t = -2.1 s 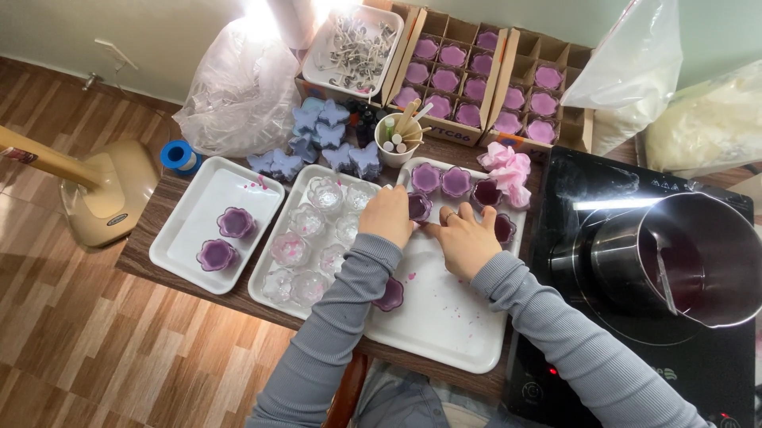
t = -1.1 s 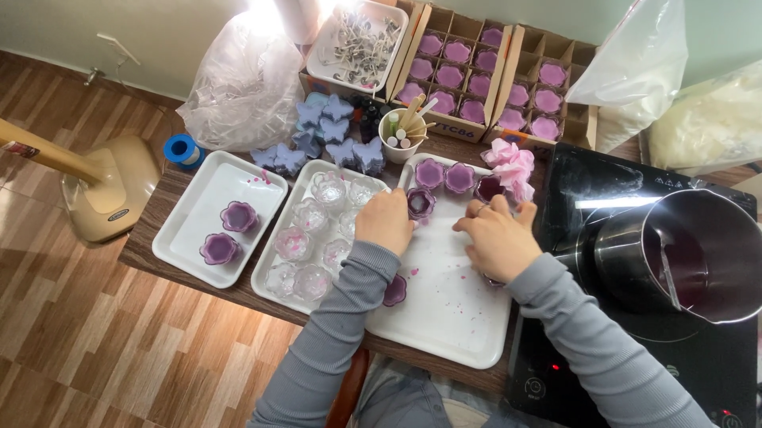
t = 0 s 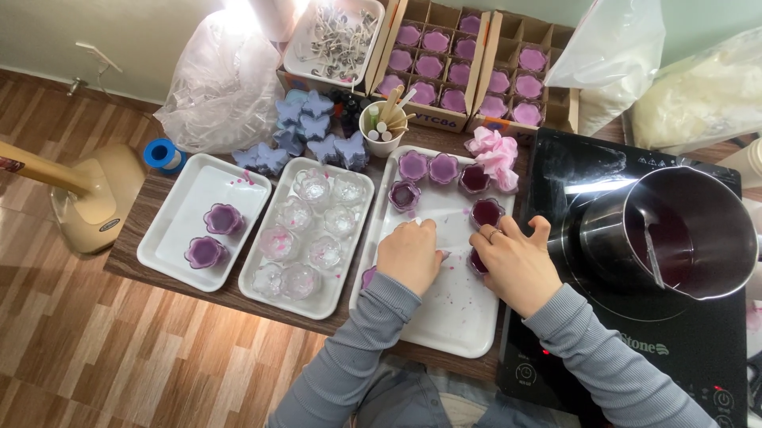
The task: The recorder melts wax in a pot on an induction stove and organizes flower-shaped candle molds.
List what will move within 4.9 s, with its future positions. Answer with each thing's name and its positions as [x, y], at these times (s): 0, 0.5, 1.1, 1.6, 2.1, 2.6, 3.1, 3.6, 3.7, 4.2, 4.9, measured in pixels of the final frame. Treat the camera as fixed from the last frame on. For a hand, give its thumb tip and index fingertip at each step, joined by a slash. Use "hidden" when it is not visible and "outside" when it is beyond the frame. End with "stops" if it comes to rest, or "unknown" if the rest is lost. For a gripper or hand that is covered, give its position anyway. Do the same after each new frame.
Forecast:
flower mold with dark purple wax: [481, 262] [481, 261] [477, 244] [447, 210] [439, 206] stops
left hand: [445, 254]/[426, 239] [443, 258]/[426, 243] [439, 254]/[423, 239] [427, 250]/[412, 236] [421, 244]/[411, 232] [425, 251]/[409, 232] [445, 249]/[432, 232] [462, 253]/[446, 238] [463, 253]/[446, 237] [452, 259]/[440, 234] [382, 244]/[385, 227]
right hand: [493, 275]/[479, 245] [491, 276]/[479, 243] [485, 266]/[473, 224] [453, 229]/[448, 195] [446, 223]/[442, 193] [442, 220]/[442, 186] [483, 226]/[491, 195] [483, 230]/[498, 208] [480, 233]/[498, 210] [473, 236]/[488, 212] [394, 308]/[395, 264]

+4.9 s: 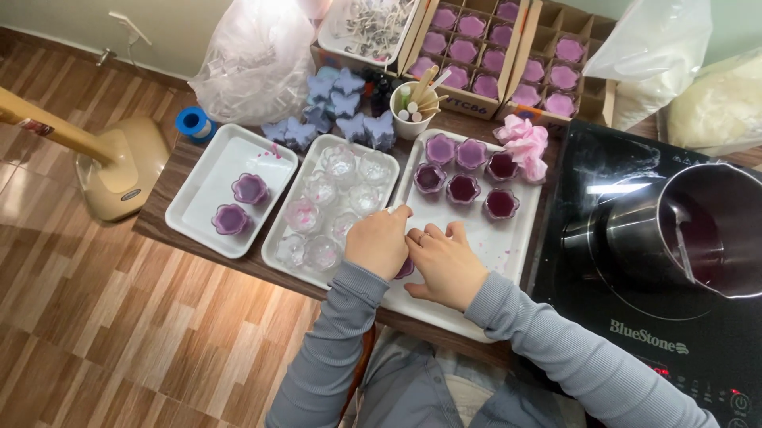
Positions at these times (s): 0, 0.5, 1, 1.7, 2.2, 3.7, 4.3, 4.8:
flower mold with light purple wax: [404, 265] [412, 253] [418, 228] [411, 226] stops
metal spoon: [681, 245] [681, 245] [681, 245] [681, 245] [681, 245] [743, 214] [733, 261] [708, 211]
left hand: [401, 229]/[405, 213] [403, 223]/[405, 204] [404, 220]/[402, 214] [498, 233]/[503, 203] [604, 250]/[608, 227] [634, 246]/[639, 227] [624, 246]/[630, 226] [625, 247]/[630, 226]
right hand: [410, 293]/[412, 250] [409, 275]/[417, 239] [415, 244]/[433, 222] [532, 273]/[539, 243] [684, 292]/[702, 269] outside outside [745, 244]/[746, 231]

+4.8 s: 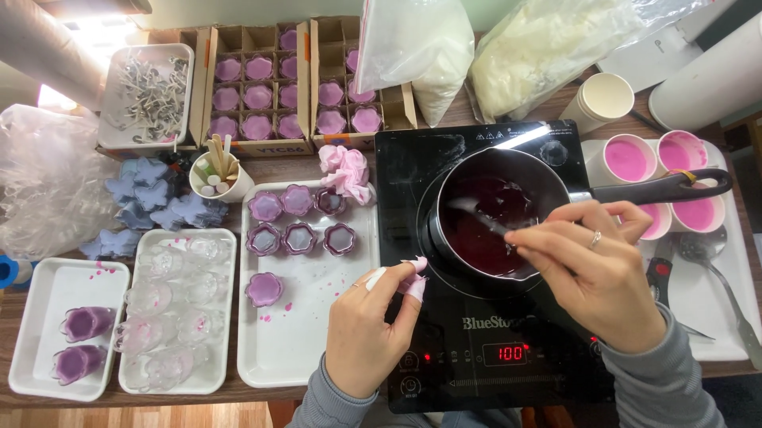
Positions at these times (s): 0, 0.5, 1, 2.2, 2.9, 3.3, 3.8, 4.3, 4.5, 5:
metal spoon: [486, 220] [536, 224] [491, 259] [476, 244] [478, 242] [479, 242] [492, 241] stops
left hand: [418, 284]/[417, 262] [424, 288]/[425, 266] [424, 292]/[423, 267] [437, 294]/[438, 269] [423, 303]/[421, 280] [411, 307]/[411, 284] [461, 327]/[465, 304] [513, 364]/[516, 341] [535, 379]/[541, 353] [570, 373]/[570, 340]
right hand: [518, 249]/[513, 238] [574, 228]/[573, 221] [542, 272]/[538, 261] [491, 294]/[490, 273] [488, 297]/[492, 285] [494, 300]/[501, 281] [521, 313]/[534, 291] [593, 323]/[602, 304] [604, 344]/[611, 315] [591, 361]/[611, 308]

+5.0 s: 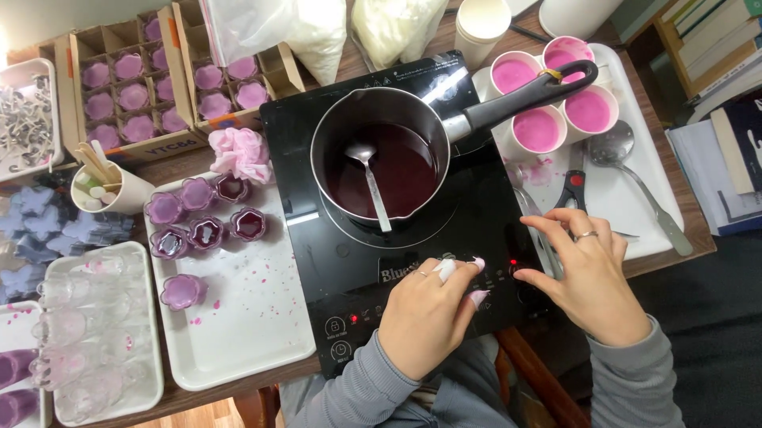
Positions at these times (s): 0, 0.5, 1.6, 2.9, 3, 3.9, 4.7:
metal spoon: [373, 185] [373, 185] [373, 185] [373, 185] [373, 185] [373, 185] [393, 178]
steel saucepan with black handle: [380, 155] [380, 155] [370, 159] [379, 171] [375, 173] [385, 180] [392, 184]
left hand: [481, 295]/[477, 263] [484, 298]/[481, 259] [433, 301]/[426, 258] [399, 305]/[392, 291] [387, 307]/[382, 291] [296, 300]/[296, 258] [256, 188]/[272, 159]
right hand: [517, 279]/[526, 223] [517, 258]/[521, 207] [485, 205]/[478, 159] [414, 304]/[416, 280] [402, 312]/[400, 280] [390, 194]/[388, 167] [404, 123]/[403, 107]

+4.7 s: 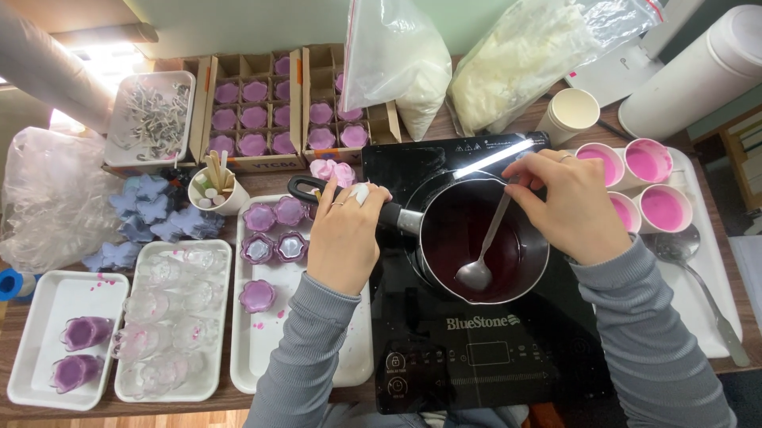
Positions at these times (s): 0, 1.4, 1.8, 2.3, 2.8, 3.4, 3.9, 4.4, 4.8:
metal spoon: [491, 235] [484, 266] [499, 265] [494, 263] [493, 260] [499, 262] stops
left hand: [363, 217]/[384, 195] [426, 285]/[425, 261] [435, 302]/[431, 279] [441, 307]/[437, 283] [440, 308]/[437, 284] [442, 322]/[434, 299] [340, 347]/[308, 313] [211, 382]/[146, 365] [147, 387]/[63, 384]
right hand: [509, 190]/[511, 176] [519, 295]/[512, 285] [529, 296]/[533, 287] [521, 298]/[528, 288] [528, 305]/[527, 288] [471, 321]/[471, 304] [346, 343]/[329, 325] [182, 383]/[144, 372] [136, 367]/[92, 360]

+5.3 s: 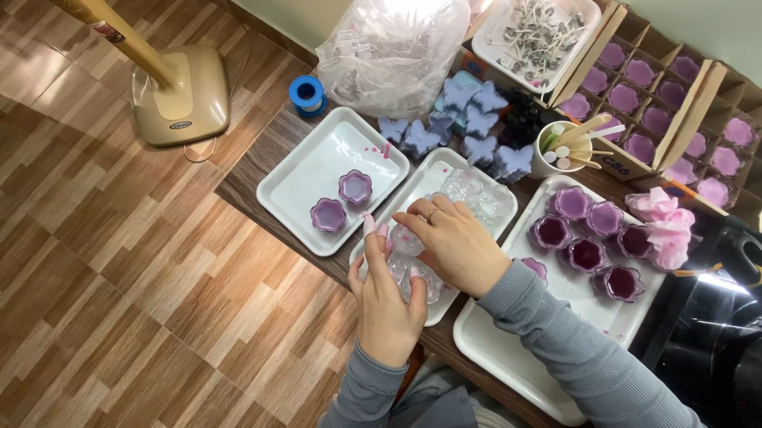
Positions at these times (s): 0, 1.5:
clear flower mold with pink residue: [406, 237] [702, 403]
left hand: [415, 275]/[367, 223] outside/[696, 357]
right hand: [424, 258]/[398, 214] outside/[754, 384]

